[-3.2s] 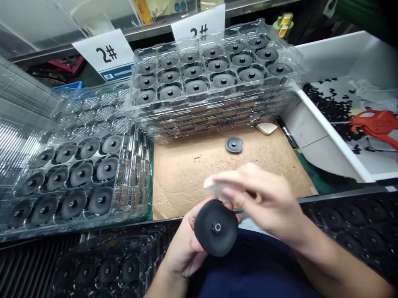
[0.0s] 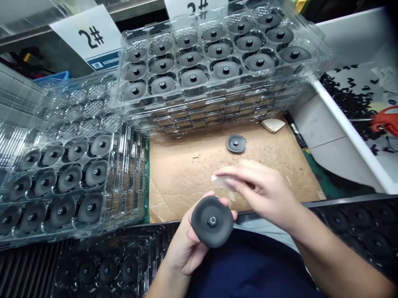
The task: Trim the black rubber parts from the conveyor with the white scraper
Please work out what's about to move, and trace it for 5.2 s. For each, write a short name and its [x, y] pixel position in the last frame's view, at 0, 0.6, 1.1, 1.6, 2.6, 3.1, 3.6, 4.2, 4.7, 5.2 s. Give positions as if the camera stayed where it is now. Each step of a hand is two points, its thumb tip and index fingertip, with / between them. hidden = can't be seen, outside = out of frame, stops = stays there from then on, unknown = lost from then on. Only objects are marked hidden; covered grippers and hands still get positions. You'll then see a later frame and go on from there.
black rubber disc: [212, 221] [209, 201] [213, 227] [208, 230] [198, 234] [204, 212] [212, 241] [199, 211] [210, 224] hidden
white triangular scraper: [222, 181] [195, 221] [233, 234] [191, 265] [185, 214] [190, 231] [218, 192] [196, 236] [233, 227] [191, 241]
left hand: [206, 228]/[213, 194] [207, 226]/[203, 190] [214, 250]/[208, 200] unknown
right hand: [228, 188]/[212, 188] [221, 226]/[200, 212] [237, 233]/[219, 229] [210, 254]/[191, 252] [192, 227]/[177, 219] [213, 244]/[193, 243] [224, 200]/[207, 196] [203, 234]/[186, 226] [240, 227]/[220, 220] [208, 239]/[189, 240]

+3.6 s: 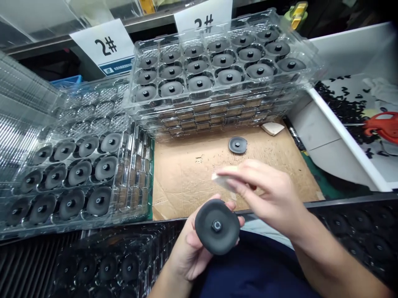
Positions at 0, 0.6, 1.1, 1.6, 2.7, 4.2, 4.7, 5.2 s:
black rubber disc: [217, 226] [204, 202] [215, 211] hidden hidden [201, 208] [213, 211] [219, 228]
white triangular scraper: [223, 181] [203, 220] [236, 212] [200, 220] [195, 220] [209, 229] [232, 210] hidden
left hand: [198, 236]/[219, 197] [208, 215]/[202, 186] [214, 233]/[211, 189] [219, 222]/[221, 199] [209, 224]/[210, 197] [211, 216]/[199, 186] [213, 230]/[205, 188] [221, 226]/[221, 200]
right hand: [228, 188]/[212, 186] [209, 218]/[193, 211] [243, 212]/[224, 207] [215, 217]/[196, 222] [211, 225]/[193, 223] [210, 222]/[192, 214] [241, 213]/[220, 204] [220, 207]/[201, 211]

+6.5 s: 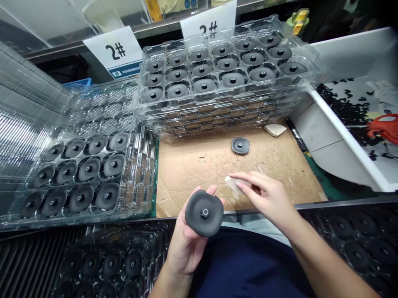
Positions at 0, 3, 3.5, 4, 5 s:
black rubber disc: [204, 213] [211, 201] [212, 210] [209, 211] [217, 213]
white triangular scraper: [233, 184] [198, 209] [230, 219] [188, 237] [214, 185]
left hand: [193, 230]/[200, 191] [209, 213]/[208, 187] [203, 229]/[209, 191] [207, 224]/[226, 207] [229, 231]/[182, 200]
right hand: [235, 186]/[226, 181] [217, 217]/[197, 211] [235, 214]/[218, 211] [205, 228]/[188, 228] [235, 202]/[228, 191]

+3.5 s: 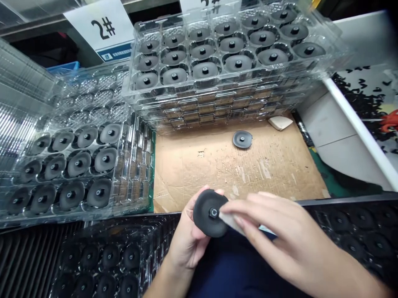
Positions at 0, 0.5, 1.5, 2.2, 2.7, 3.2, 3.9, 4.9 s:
black rubber disc: [211, 213] [209, 213] [217, 212] [197, 240] outside outside hidden hidden
white triangular scraper: [231, 220] [186, 242] [214, 181] stops
left hand: [202, 235]/[208, 190] [206, 229]/[227, 208] [229, 232]/[179, 204] [204, 249]/[195, 236] outside outside [185, 191]/[193, 185] [247, 230]/[258, 213]
right hand: [237, 218]/[218, 215] [204, 240]/[186, 235] [235, 200]/[228, 189] unknown

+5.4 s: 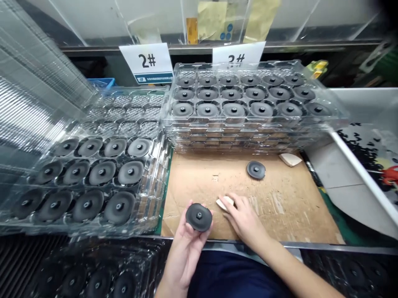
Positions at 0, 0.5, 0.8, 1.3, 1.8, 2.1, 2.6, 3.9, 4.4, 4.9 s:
white triangular scraper: [225, 203] [227, 219] [221, 252] [247, 232] [230, 225] [238, 219] [244, 210] [248, 240] [239, 246] [213, 263]
black rubber disc: [199, 217] [204, 220] [207, 226] [224, 238] [222, 240] [220, 242] [216, 228] [219, 249] hidden hidden
left hand: [190, 222]/[193, 203] [197, 232]/[201, 205] [216, 240]/[213, 210] [235, 261]/[229, 217] unknown
right hand: [226, 209]/[219, 198] [225, 219]/[218, 217] [218, 245]/[202, 244] [259, 244]/[240, 241] [252, 235]/[233, 235] [240, 213]/[233, 204] [245, 210]/[238, 203] [248, 232]/[239, 226] [251, 252]/[227, 253] [253, 277]/[223, 270]

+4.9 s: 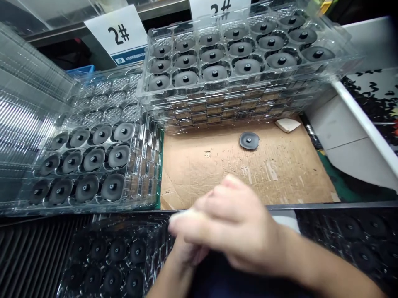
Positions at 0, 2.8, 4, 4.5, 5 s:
white triangular scraper: [179, 220] [220, 176] [230, 180] [200, 223] [227, 183]
black rubber disc: hidden [214, 215] [242, 234] hidden hidden
left hand: [196, 219]/[202, 190] [200, 221]/[212, 189] [230, 252]/[233, 203] unknown
right hand: [204, 226]/[185, 224] [228, 182]/[211, 180] [254, 194]/[230, 185] [223, 222]/[201, 224] [238, 188]/[216, 190]

